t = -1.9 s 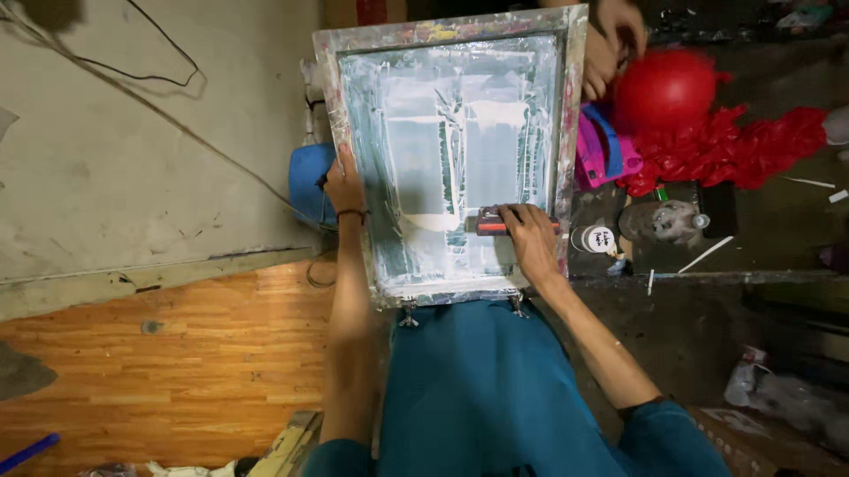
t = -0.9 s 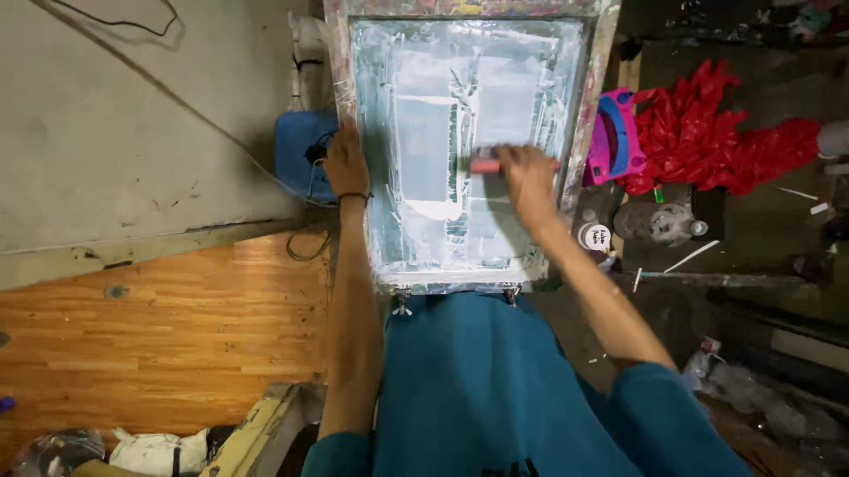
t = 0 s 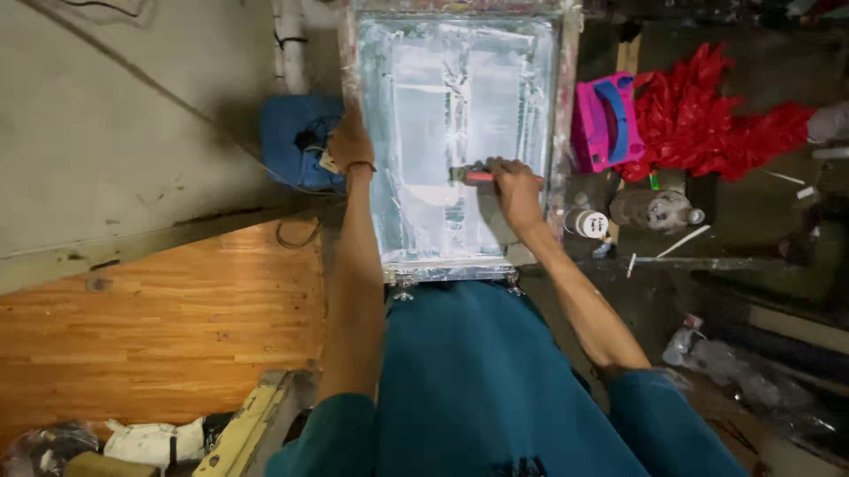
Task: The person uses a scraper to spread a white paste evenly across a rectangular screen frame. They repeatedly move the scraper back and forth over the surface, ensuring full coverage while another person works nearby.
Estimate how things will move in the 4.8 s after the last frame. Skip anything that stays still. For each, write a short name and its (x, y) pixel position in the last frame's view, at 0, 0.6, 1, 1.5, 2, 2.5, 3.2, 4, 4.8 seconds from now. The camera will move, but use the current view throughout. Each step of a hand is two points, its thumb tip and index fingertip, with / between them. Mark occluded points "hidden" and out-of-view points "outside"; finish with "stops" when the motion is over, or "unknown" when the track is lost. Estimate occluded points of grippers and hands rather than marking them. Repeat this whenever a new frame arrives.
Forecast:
paint-stained screen printing frame: (455, 143) (477, 137) (473, 132) (460, 144) (479, 137) (478, 137) (472, 133) (457, 129) (468, 136)
squeegee scraper with red-edged handle: (499, 176) (435, 123) (441, 79) (429, 115) (479, 205) (539, 234) (548, 226) (542, 236) (522, 251)
left hand: (356, 111)/(355, 129) (358, 110)/(365, 121) (356, 108)/(365, 123) (358, 103)/(372, 140) (355, 105)/(362, 116) (349, 109)/(347, 114) (349, 103)/(345, 108) (340, 112)/(330, 102) (348, 105)/(356, 111)
right hand: (492, 175)/(484, 167) (442, 120)/(427, 125) (444, 87)/(420, 71) (430, 116)/(418, 111) (480, 220)/(474, 193) (524, 242)/(537, 230) (533, 234)/(546, 223) (530, 245)/(544, 233) (509, 261)/(520, 248)

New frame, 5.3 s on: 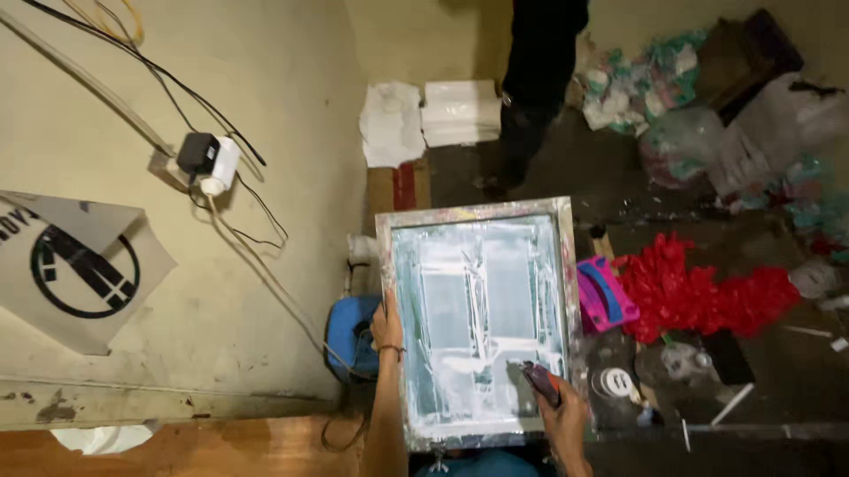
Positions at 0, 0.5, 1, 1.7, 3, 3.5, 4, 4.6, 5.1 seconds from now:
paint-stained screen printing frame: (480, 325) (481, 328) (479, 329) (478, 329) (477, 307) (474, 310) (476, 311) (483, 307) (480, 316)
squeegee scraper with red-edged handle: (541, 384) (549, 381) (548, 373) (552, 377) (551, 398) (550, 397) (529, 368) (511, 286) (506, 286)
left hand: (387, 292)/(394, 297) (389, 292)/(395, 303) (388, 292)/(394, 300) (387, 291)/(394, 301) (396, 292)/(396, 299) (394, 294)/(393, 302) (393, 295)/(394, 302) (394, 294)/(395, 298) (405, 295)/(399, 313)
right hand: (537, 391)/(541, 371) (541, 390)/(547, 369) (544, 386)/(550, 362) (546, 387)/(553, 364) (544, 410)/(546, 386) (543, 409)/(545, 385) (532, 381)/(522, 358) (508, 285)/(500, 286) (501, 282)/(496, 284)

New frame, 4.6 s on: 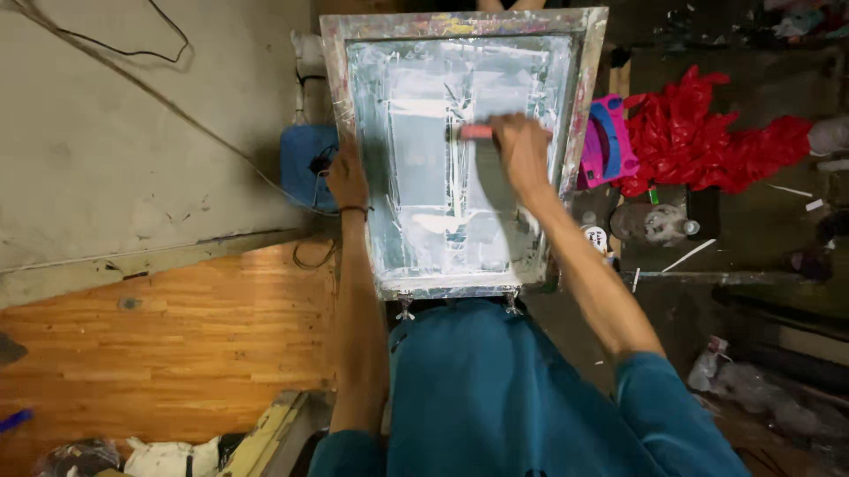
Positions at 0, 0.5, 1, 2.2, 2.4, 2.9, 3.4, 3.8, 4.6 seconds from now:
paint-stained screen printing frame: (462, 156) (457, 162) (459, 161) (460, 156) (462, 154) (466, 169) (465, 190) (467, 164) (455, 156)
squeegee scraper with red-edged handle: (501, 131) (493, 126) (461, 214) (428, 107) (425, 110) (469, 184) (456, 194) (471, 162) (431, 102)
left hand: (347, 136)/(350, 138) (365, 133)/(358, 153) (357, 131)/(367, 147) (354, 140)/(362, 146) (351, 147)/(355, 149) (346, 167)/(350, 168) (347, 177)/(348, 178) (345, 167)/(352, 175) (356, 131)/(364, 153)
right hand: (497, 130)/(488, 130) (488, 120)/(481, 122) (465, 219)/(457, 217) (429, 121)/(406, 103) (431, 126)/(404, 100) (477, 204)/(458, 165) (458, 212)/(444, 181) (470, 177)/(463, 149) (424, 107)/(416, 98)

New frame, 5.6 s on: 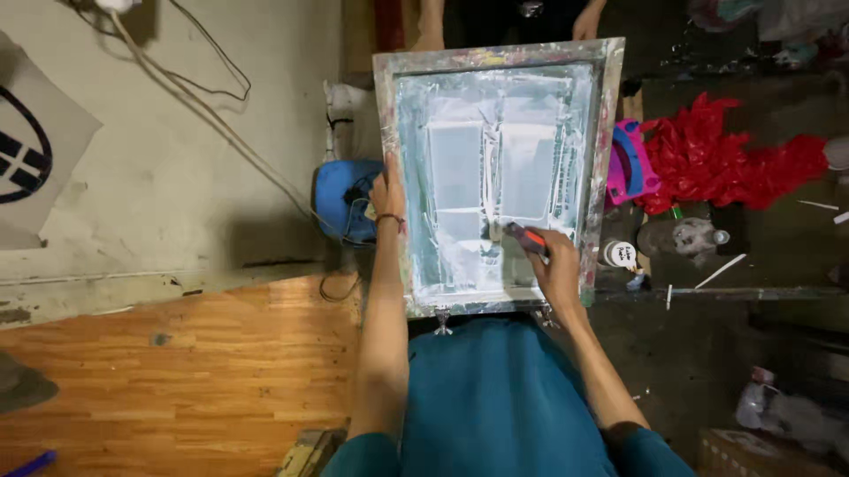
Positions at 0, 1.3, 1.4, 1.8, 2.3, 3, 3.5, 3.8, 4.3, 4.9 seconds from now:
squeegee scraper with red-edged handle: (528, 238) (494, 257) (491, 241) (480, 242) (465, 237) (538, 225) (527, 275) (534, 242) (527, 240) (545, 225)
left hand: (390, 152)/(396, 165) (386, 168)/(382, 163) (389, 166)/(392, 168) (389, 164)/(395, 175) (384, 164)/(391, 168) stops
right hand: (527, 253)/(527, 229) (486, 256)/(482, 257) (480, 244)/(477, 246) (469, 246)/(465, 243) (458, 239)/(452, 236) (538, 224)/(531, 226) (524, 275)/(515, 271) (538, 241)/(529, 238) (536, 250)/(523, 231) (541, 220)/(535, 220)

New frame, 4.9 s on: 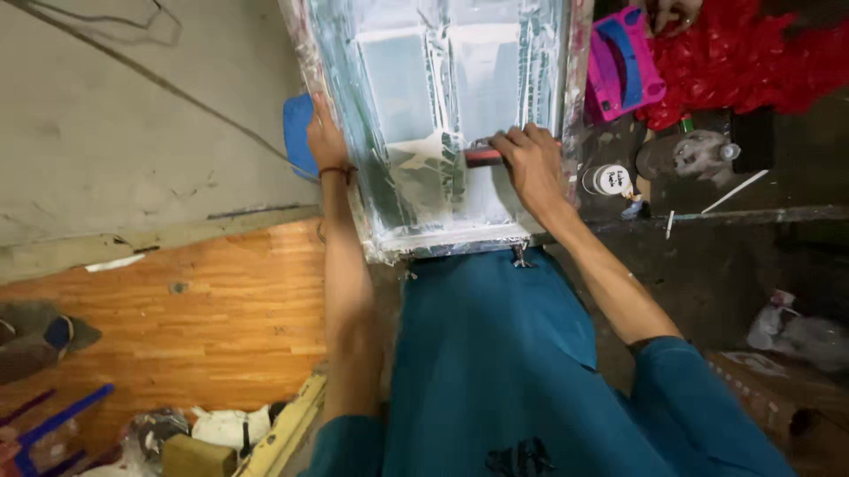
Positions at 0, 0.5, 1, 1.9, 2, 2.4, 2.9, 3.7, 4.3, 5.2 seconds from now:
squeegee scraper with red-edged handle: (504, 152) (505, 153) (524, 150) (513, 162) (514, 163) (506, 157) (504, 22) (491, 48) (490, 139) (402, 131)
left hand: (315, 96)/(323, 94) (313, 93)/(322, 93) (306, 98)/(315, 97) (331, 103)/(340, 100) (344, 114)/(333, 100) (325, 102)/(338, 103) (316, 107)/(340, 116) (335, 92)/(346, 102) (332, 89)/(345, 101) (311, 120)/(329, 124)
right hand: (497, 146)/(494, 147) (503, 158)/(493, 149) (526, 168)/(522, 139) (511, 171)/(495, 155) (515, 175)/(499, 155) (498, 156)/(486, 155) (498, 26)/(481, 18) (486, 46)/(475, 42) (489, 153)/(478, 128) (399, 135)/(386, 133)

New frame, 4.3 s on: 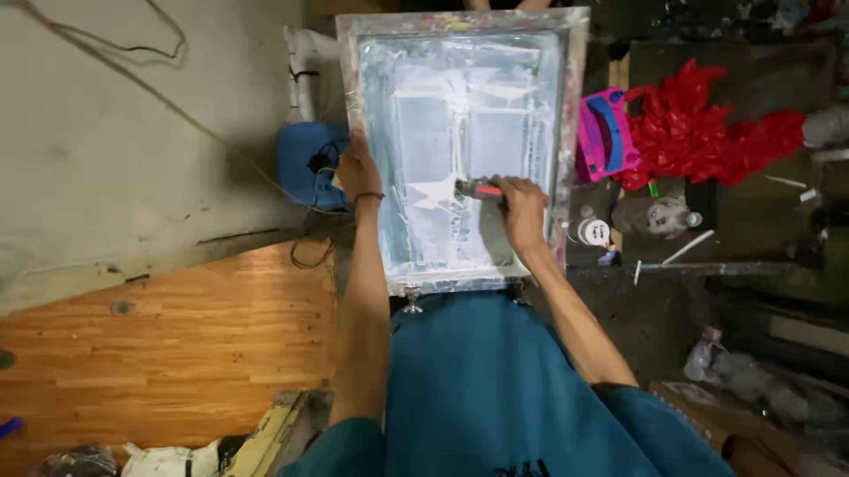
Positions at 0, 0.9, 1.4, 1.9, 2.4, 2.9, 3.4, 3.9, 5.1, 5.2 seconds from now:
paint-stained screen printing frame: (462, 154) (480, 163) (471, 148) (461, 156) (473, 160) (469, 159) (456, 146) (457, 155) (479, 162) (478, 161)
squeegee scraper with red-edged handle: (501, 192) (434, 184) (439, 119) (436, 150) (481, 223) (510, 259) (527, 238) (536, 240) (506, 271) (507, 275)
left hand: (357, 133)/(363, 143) (349, 167)/(360, 170) (356, 142)/(366, 152) (364, 131)/(370, 152) (352, 140)/(362, 140) (349, 139)/(356, 140) (349, 129)/(349, 139) (345, 137)/(350, 142) (346, 156)/(362, 157) (348, 154)/(360, 158)
right hand: (499, 204)/(491, 181) (431, 188)/(418, 185) (433, 120)/(420, 108) (434, 149)/(429, 154) (478, 237)/(473, 213) (504, 270)/(510, 250) (519, 247)/(528, 229) (528, 251)/(536, 232) (497, 276)/(509, 270) (493, 278)/(505, 272)

